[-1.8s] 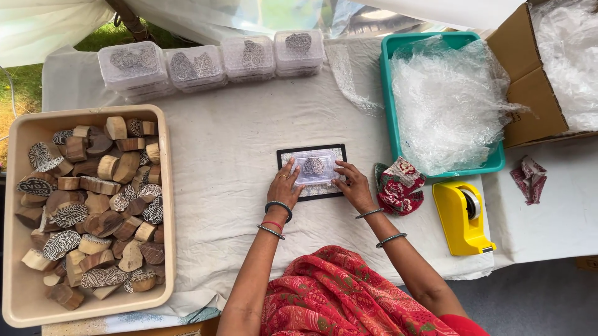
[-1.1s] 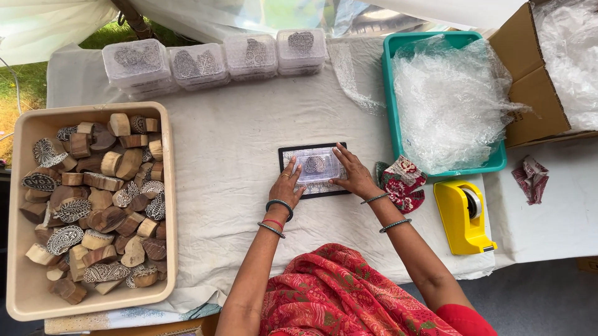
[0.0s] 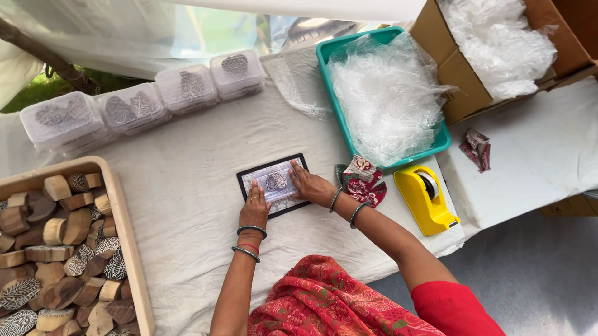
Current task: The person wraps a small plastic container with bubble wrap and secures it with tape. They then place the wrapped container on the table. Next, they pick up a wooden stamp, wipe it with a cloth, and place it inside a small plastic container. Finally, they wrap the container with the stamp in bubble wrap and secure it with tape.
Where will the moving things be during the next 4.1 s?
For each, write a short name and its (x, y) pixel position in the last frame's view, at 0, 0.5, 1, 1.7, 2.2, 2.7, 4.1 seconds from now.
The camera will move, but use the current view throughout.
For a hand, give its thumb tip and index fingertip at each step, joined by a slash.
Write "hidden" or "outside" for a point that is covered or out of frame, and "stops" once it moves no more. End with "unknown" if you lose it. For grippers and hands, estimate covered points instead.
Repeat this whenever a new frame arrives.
bubble wrap sheet: hidden hidden hidden (395, 99) (395, 99) (378, 131) (293, 205)
left hand: (272, 203)/(260, 186) (270, 198)/(261, 184) (265, 210)/(250, 197) (260, 235)/(251, 223) (262, 237)/(252, 225) (284, 223)/(272, 211) (249, 234)/(262, 221)
right hand: (293, 197)/(292, 169) (339, 195)/(344, 172) (356, 201)/(361, 179) (418, 101)/(420, 94) (402, 91)/(406, 91) (365, 150)/(361, 150) (307, 226)/(285, 215)

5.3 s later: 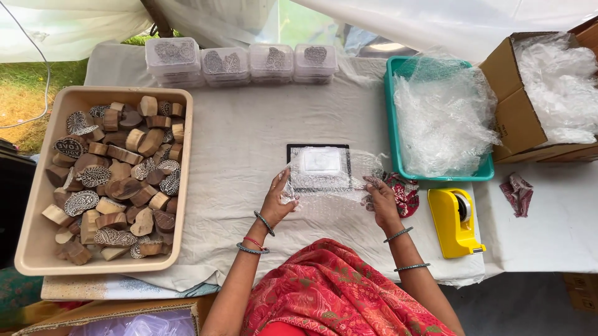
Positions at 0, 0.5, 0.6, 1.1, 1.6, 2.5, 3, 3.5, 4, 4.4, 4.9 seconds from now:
bubble wrap sheet: (327, 177) (325, 166) (323, 167) (323, 169) (321, 168) (321, 164) (322, 170) (317, 175) (317, 169) (320, 176) (319, 176)
left hand: (297, 201)/(290, 169) (300, 189)/(283, 154) (298, 187)/(283, 153) (286, 181)/(285, 151) (288, 184)/(287, 152) (307, 183)/(311, 145) (307, 182)/(307, 142) (293, 162)/(288, 160) (294, 162)/(300, 158) (287, 175)/(291, 170) (319, 190)/(318, 163)
right hand: (368, 185)/(364, 178) (361, 163)/(357, 166) (360, 162)/(356, 166) (358, 166)/(360, 172) (322, 166)/(325, 148) (326, 183)/(328, 142) (331, 183)/(336, 149) (336, 162)/(345, 167) (334, 160)/(334, 142) (347, 166)/(344, 162) (349, 170)/(344, 166)

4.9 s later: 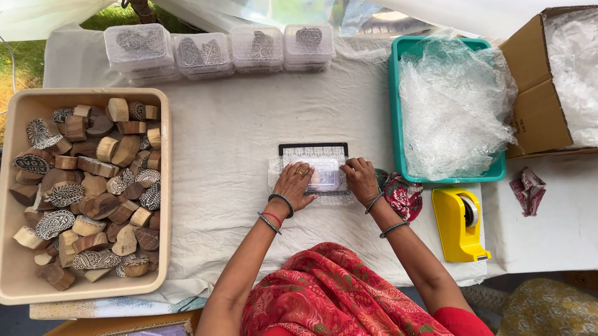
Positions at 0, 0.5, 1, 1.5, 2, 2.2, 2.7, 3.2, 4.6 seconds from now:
left hand: (315, 195)/(313, 165) (319, 194)/(310, 168) (307, 187)/(312, 169) (302, 178)/(310, 172) (304, 191)/(301, 173) (302, 204)/(288, 181) (258, 176)/(253, 170) (268, 185)/(266, 185) (247, 176)/(245, 174)
right hand: (348, 172)/(342, 167) (327, 205)/(325, 195) (321, 180)/(328, 178) (330, 176)/(336, 168) (310, 180)/(314, 158) stops

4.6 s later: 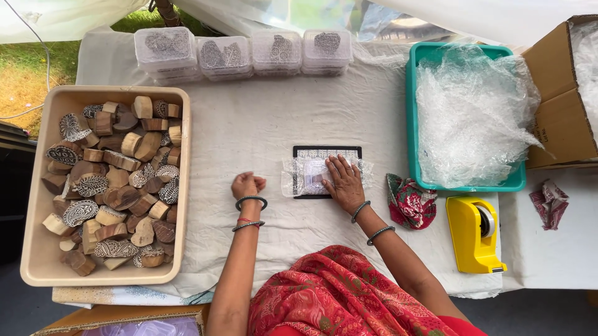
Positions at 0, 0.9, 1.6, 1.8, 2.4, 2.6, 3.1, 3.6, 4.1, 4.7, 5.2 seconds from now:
small clear plastic container with stamp: (320, 174) (322, 173) (330, 171) (329, 172) (330, 172) (332, 168) (336, 168) (336, 169) (337, 168) (333, 171) (329, 174)
strip of clear tape: hidden hidden hidden hidden hidden hidden hidden (493, 240) (502, 256) (500, 287) (336, 171)
left hand: (260, 175)/(259, 172) (312, 179)/(320, 166) (322, 186)/(326, 164) (323, 187)/(326, 170) (323, 186)/(326, 170) (322, 184)/(324, 170) (325, 184)/(330, 154) (325, 184)/(328, 165) (325, 184)/(328, 165) (324, 185)/(325, 168) (325, 188)/(327, 170)
right hand: (322, 181)/(327, 159) (326, 187)/(326, 165) (339, 186)/(349, 159) (340, 185)/(344, 163) (368, 178)/(371, 170) (381, 217)/(383, 211) (510, 247)/(510, 245) (496, 244)/(495, 244) (507, 268)/(506, 272) (505, 283)/(512, 290) (345, 168)/(344, 174)

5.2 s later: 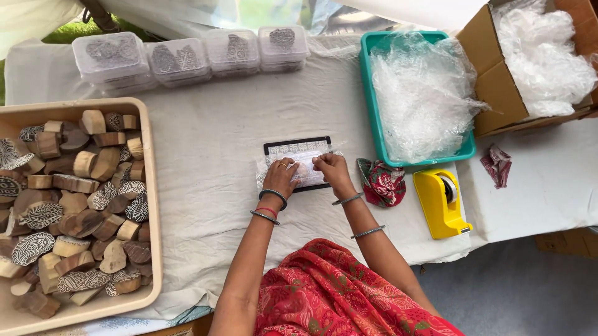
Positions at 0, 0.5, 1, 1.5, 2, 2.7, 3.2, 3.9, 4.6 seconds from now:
left hand: (298, 181)/(298, 164) (300, 183)/(301, 167) (300, 183)/(298, 164) (302, 178)/(302, 165) (299, 173)/(300, 164) (295, 172)/(299, 164) (298, 175)/(296, 165) (309, 183)/(311, 162) (306, 175)/(318, 157)
right hand: (315, 159)/(316, 165) (306, 162)/(309, 169) (305, 167)/(310, 168) (306, 169)/(310, 172) (305, 172)/(310, 175) (316, 180)/(328, 188) (325, 175)/(327, 169) (326, 164)/(319, 147) (336, 170)/(322, 161)

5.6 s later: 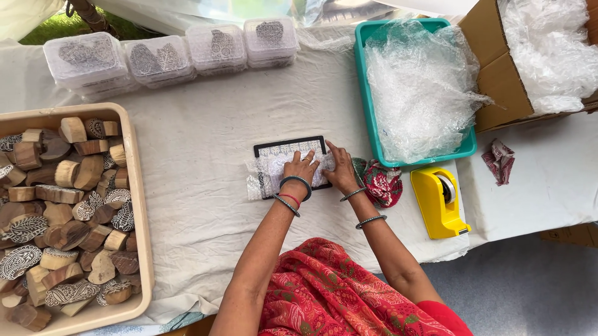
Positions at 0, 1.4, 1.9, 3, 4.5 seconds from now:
left hand: (306, 175)/(318, 161) (303, 175)/(309, 160) (294, 176)/(308, 160) (299, 187)/(303, 164) (311, 195)/(305, 168)
right hand: (322, 172)/(328, 142) (304, 191)/(310, 170) (318, 177)/(312, 167) (311, 170)/(309, 157) (314, 173)/(305, 159)

